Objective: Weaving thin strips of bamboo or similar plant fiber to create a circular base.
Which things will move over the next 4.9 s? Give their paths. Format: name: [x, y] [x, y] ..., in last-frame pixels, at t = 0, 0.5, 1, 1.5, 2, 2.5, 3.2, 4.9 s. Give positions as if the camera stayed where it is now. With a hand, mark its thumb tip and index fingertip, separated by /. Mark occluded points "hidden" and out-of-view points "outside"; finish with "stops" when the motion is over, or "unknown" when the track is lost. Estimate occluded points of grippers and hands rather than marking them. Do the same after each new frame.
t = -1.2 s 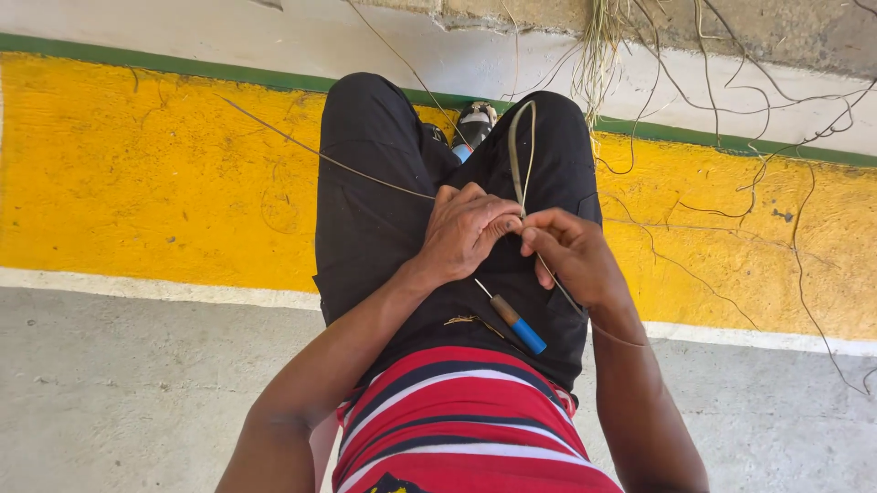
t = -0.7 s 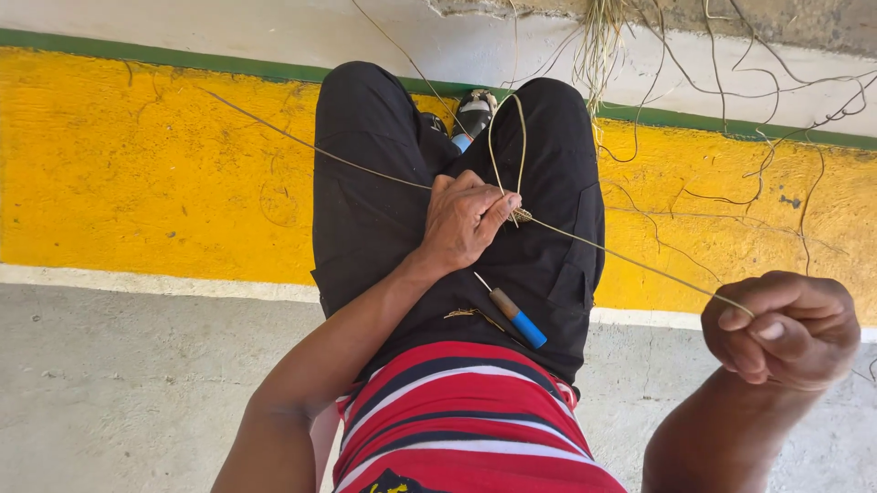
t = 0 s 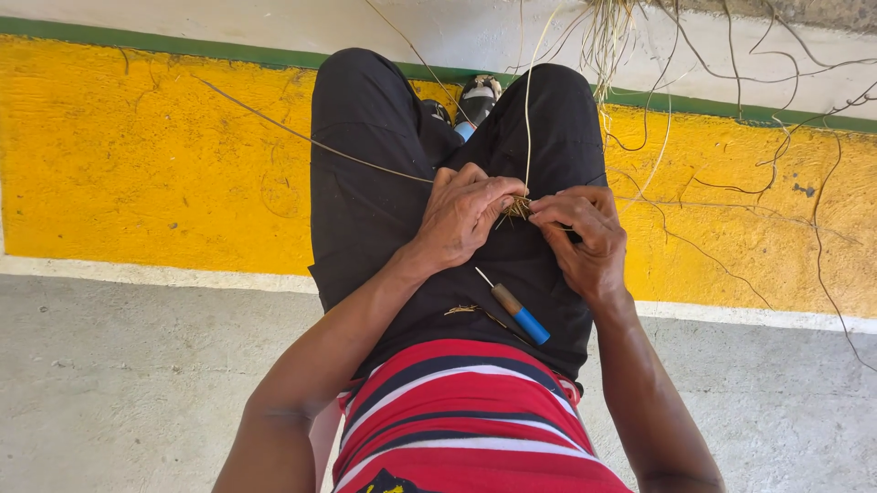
long thin fiber strip: [529, 96] [553, 100] [564, 108] [561, 268] [581, 272] [583, 232] [579, 277] [577, 147]
left hand: [515, 202]/[527, 190] [516, 208]/[530, 189] [507, 211]/[525, 191] [507, 221]/[530, 193] [506, 221]/[536, 192] [504, 215]/[514, 208] [506, 220]/[520, 210] [511, 216]/[520, 211]
right hand: [532, 223]/[538, 218] [528, 218]/[533, 208] [523, 220]/[527, 212] [525, 207]/[516, 195] [569, 79]/[564, 86] [530, 184]/[526, 180] [534, 185]/[519, 174] outside

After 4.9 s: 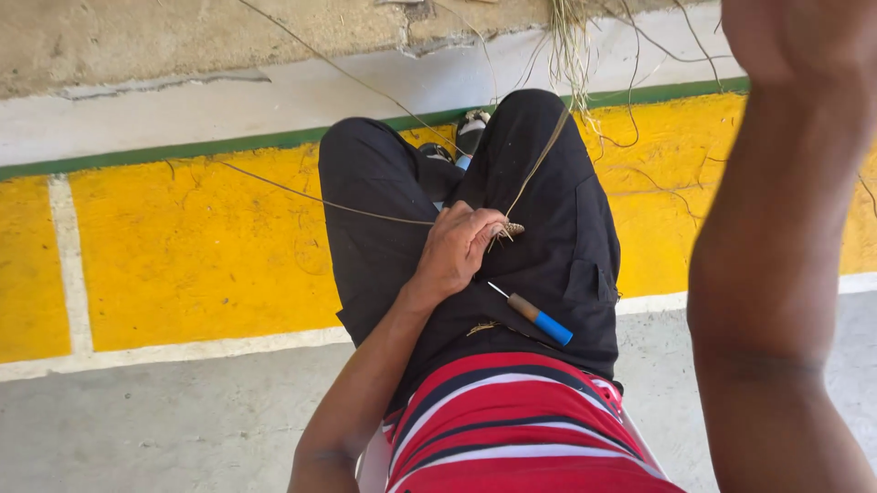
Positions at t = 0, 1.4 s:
long thin fiber strip: [545, 151] [486, 119]
right hand: outside [510, 241]/[509, 233]

